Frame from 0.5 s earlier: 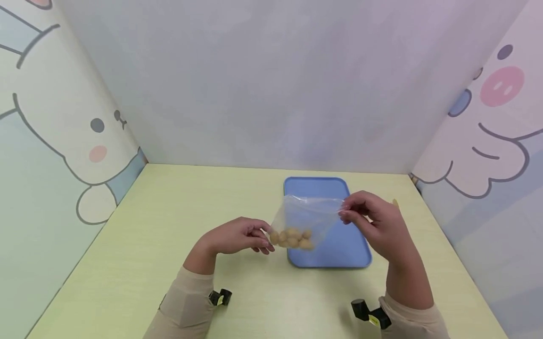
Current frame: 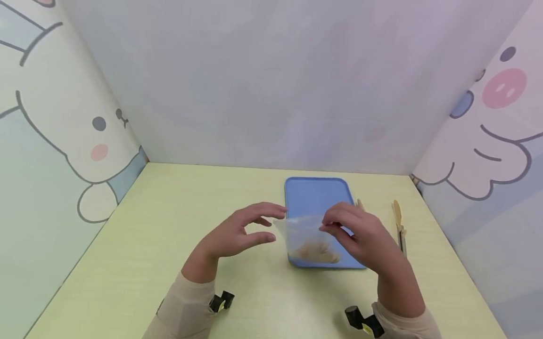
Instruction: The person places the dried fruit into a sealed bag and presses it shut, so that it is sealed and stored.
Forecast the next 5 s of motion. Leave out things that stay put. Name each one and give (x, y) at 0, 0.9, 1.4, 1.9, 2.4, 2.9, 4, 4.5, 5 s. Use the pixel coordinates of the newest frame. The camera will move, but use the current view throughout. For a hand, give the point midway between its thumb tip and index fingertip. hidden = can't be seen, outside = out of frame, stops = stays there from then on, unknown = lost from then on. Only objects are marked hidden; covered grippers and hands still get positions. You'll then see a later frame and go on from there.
clear zip bag of dried fruit: (311, 239) (301, 251) (289, 247) (288, 260) (286, 277) (295, 268) (272, 223) (262, 227) (281, 235)
left hand: (278, 230) (275, 246) (269, 248) (262, 253) (267, 261) (267, 256) (230, 203) (238, 209) (252, 218)
right hand: (325, 232) (325, 240) (324, 243) (325, 250) (330, 273) (335, 258) (301, 259) (289, 235) (295, 242)

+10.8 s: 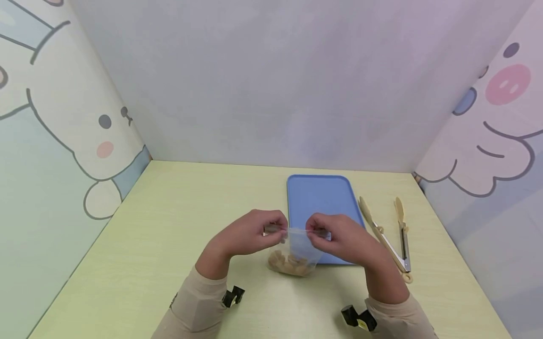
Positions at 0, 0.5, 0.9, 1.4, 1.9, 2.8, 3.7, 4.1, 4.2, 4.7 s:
clear zip bag of dried fruit: (294, 251) (294, 253) (294, 252) (294, 253) (295, 252) (292, 247) (272, 261) (269, 237) (268, 234) (267, 229)
left hand: (285, 238) (289, 239) (291, 238) (292, 239) (290, 238) (269, 230) (246, 235) (240, 208) (242, 206) (244, 206)
right hand: (310, 238) (308, 237) (304, 238) (301, 238) (305, 237) (322, 230) (308, 234) (290, 205) stops

